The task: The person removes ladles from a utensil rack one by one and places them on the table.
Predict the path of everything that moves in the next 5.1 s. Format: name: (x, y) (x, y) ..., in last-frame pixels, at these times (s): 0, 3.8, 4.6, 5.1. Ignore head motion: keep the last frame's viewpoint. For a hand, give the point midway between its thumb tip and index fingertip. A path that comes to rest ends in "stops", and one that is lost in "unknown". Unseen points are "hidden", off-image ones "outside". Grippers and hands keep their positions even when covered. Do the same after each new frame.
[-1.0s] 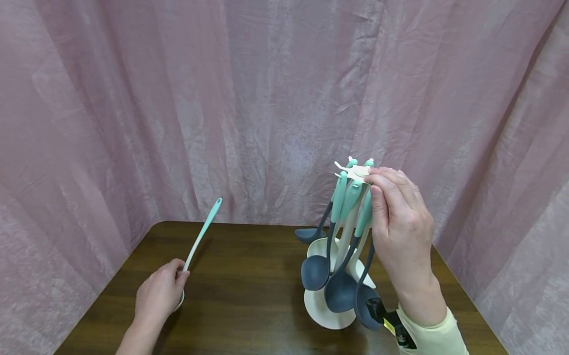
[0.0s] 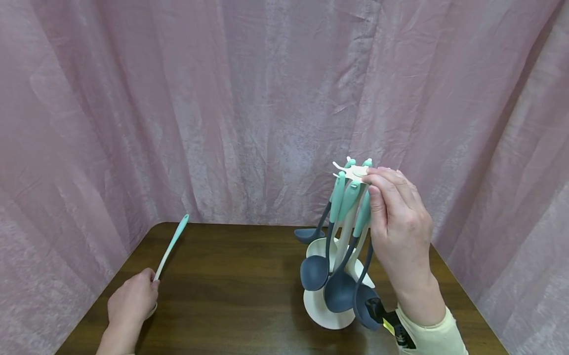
white ladle with mint handle: (162, 264) (124, 274) (111, 289) (111, 289)
left hand: (156, 283) (115, 289) (160, 247) (188, 230)

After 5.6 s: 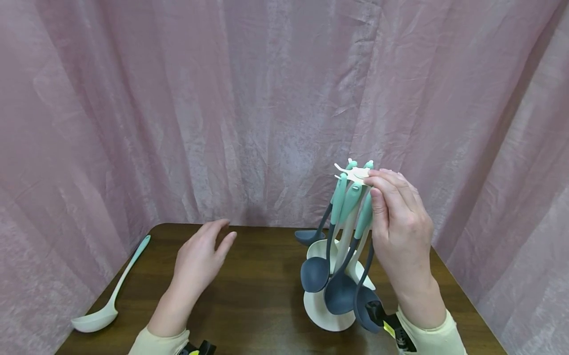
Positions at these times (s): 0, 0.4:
left hand: (230, 228) (255, 231)

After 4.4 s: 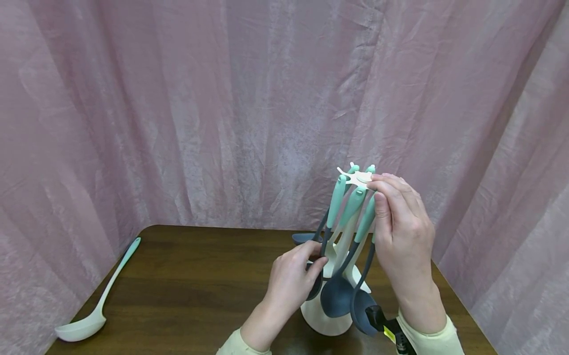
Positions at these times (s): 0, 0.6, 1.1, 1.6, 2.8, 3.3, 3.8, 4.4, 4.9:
dark gray ladle with mint handle: (326, 237) (323, 234) (321, 235) (319, 237) (283, 239) (263, 239) (240, 238) (211, 233) (196, 233)
left hand: (323, 255) (321, 254) (319, 253) (317, 256) (280, 259) (259, 260) (236, 258) (210, 253) (194, 252)

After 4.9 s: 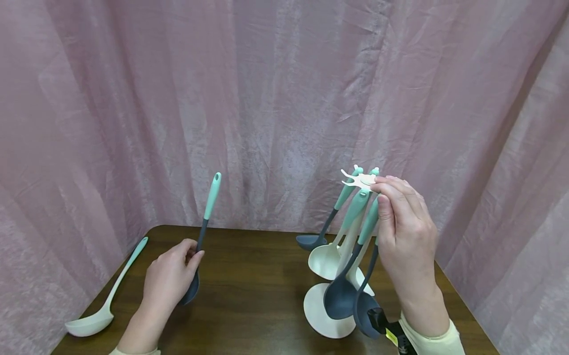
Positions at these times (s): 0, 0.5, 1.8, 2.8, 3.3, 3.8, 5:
dark gray ladle with mint handle: (202, 233) (187, 233) (169, 244) (158, 261) (155, 264) stops
left hand: (200, 251) (185, 250) (162, 261) (153, 278) (150, 280) (149, 281) (143, 288)

